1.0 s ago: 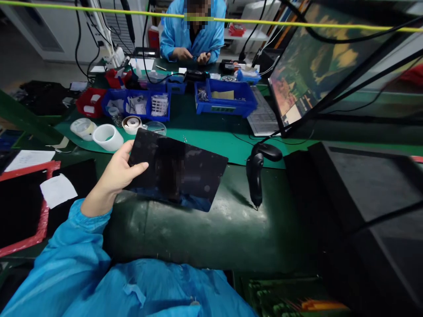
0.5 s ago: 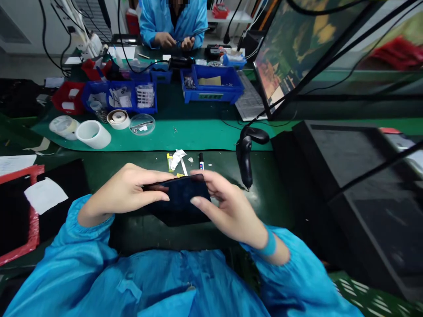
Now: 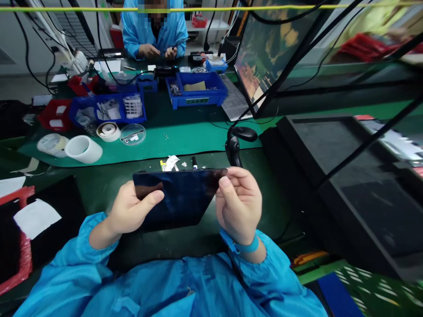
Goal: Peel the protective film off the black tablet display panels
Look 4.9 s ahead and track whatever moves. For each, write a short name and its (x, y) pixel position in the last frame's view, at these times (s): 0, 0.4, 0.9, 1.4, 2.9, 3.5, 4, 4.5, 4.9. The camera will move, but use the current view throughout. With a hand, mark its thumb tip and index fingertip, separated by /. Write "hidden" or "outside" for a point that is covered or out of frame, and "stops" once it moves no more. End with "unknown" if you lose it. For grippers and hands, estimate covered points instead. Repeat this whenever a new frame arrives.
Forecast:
black tablet display panel: (177, 198) (179, 199) (176, 203) (176, 211) (167, 193) (169, 191) (170, 193) (170, 211) (170, 213)
clear protective film: (188, 192) (199, 191) (196, 192) (197, 193) (191, 190) (191, 189) (190, 190) (189, 202) (189, 204)
left hand: (163, 191)/(164, 185) (165, 193)/(163, 197) (168, 188)/(167, 189) (170, 189)/(168, 192) (168, 187)/(174, 168) (168, 189)/(172, 167) (166, 189)/(171, 169) (171, 189)/(174, 162) (172, 190)/(175, 162)
right hand: (217, 177)/(221, 171) (221, 185)/(227, 189) (221, 201)/(225, 204) (221, 202)/(225, 205) (210, 191)/(214, 193) (210, 191)/(214, 192) (211, 190)/(215, 191) (223, 198)/(226, 201) (223, 198)/(225, 201)

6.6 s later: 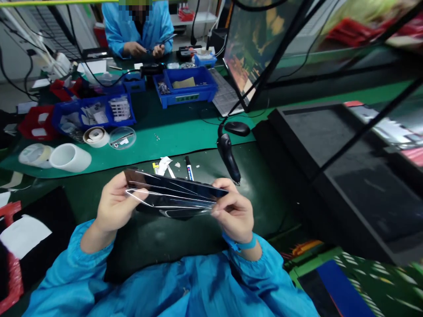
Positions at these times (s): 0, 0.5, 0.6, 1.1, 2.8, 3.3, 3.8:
black tablet display panel: (177, 194) (169, 195) (168, 195) (163, 192) (149, 183) (142, 184) (144, 184)
clear protective film: (173, 203) (168, 203) (168, 202) (159, 202) hidden hidden hidden
left hand: (147, 190)/(144, 181) (141, 179)/(140, 168) (140, 179)/(140, 169) (139, 182)/(134, 172) (128, 194)/(115, 212) (113, 188)/(118, 193) (114, 189)/(119, 193)
right hand: (210, 210)/(214, 211) (197, 228)/(202, 228) (197, 229)/(201, 228) (198, 221)/(202, 222) (189, 168)/(191, 142) (189, 153)/(202, 136) (192, 150)/(202, 137)

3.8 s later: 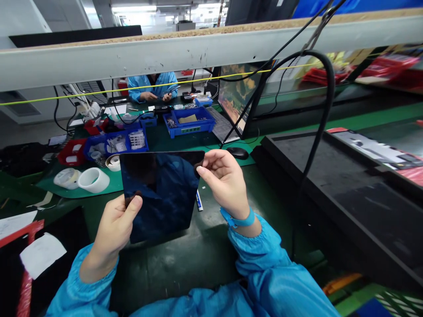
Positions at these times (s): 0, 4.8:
left hand: (138, 199)/(140, 204) (174, 255)/(186, 245)

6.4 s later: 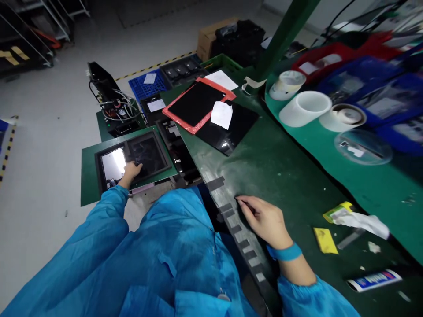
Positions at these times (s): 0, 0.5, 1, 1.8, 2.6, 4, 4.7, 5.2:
black tablet display panel: (151, 153) (146, 155) (138, 129) outside hidden outside outside outside
right hand: (241, 203)/(236, 199) (241, 203)/(236, 200) (245, 200)/(237, 198) (369, 220)/(335, 208) (361, 223)/(321, 206) (356, 223)/(322, 202) (355, 222)/(320, 205) (344, 219)/(314, 199)

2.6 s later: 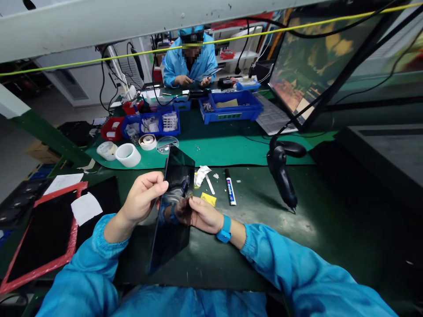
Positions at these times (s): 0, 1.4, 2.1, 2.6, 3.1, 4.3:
black tablet display panel: (173, 207) (172, 210) (174, 208) (172, 204) (166, 196) (167, 195)
left hand: (171, 182)/(158, 194) (176, 196)/(171, 196) (175, 198)/(168, 198) (165, 194)/(160, 194) (156, 185)/(157, 184) (165, 184)/(162, 180)
right hand: (189, 200)/(181, 205) (185, 207)/(176, 207) (184, 208)/(177, 208) (184, 209)/(176, 206) stops

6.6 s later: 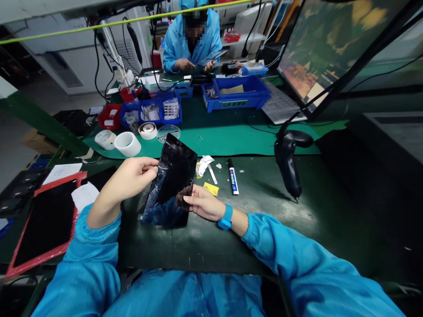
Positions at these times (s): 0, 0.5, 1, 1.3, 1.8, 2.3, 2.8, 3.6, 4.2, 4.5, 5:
black tablet display panel: (171, 183) (172, 184) (171, 184) (171, 184) (171, 183) (171, 183) (170, 183) (169, 183) (174, 175) stops
clear protective film: (162, 185) (162, 185) (160, 187) (162, 187) (166, 184) (169, 184) (171, 185) (171, 185) (181, 176) stops
left hand: (159, 169)/(162, 173) (159, 169)/(160, 169) (165, 169)/(161, 168) (168, 171)/(160, 168) (166, 174)/(158, 166) (166, 177)/(158, 169) (167, 182)/(159, 168) (166, 185)/(158, 168) (168, 183)/(165, 156) (167, 182)/(161, 158) (163, 183)/(158, 159)
right hand: (184, 199)/(182, 194) (184, 199)/(183, 194) (184, 199)/(182, 194) (185, 199)/(184, 194) (185, 199)/(182, 193) (185, 199)/(182, 192) (185, 198)/(181, 191) (184, 198)/(181, 192) (186, 196)/(186, 172) stops

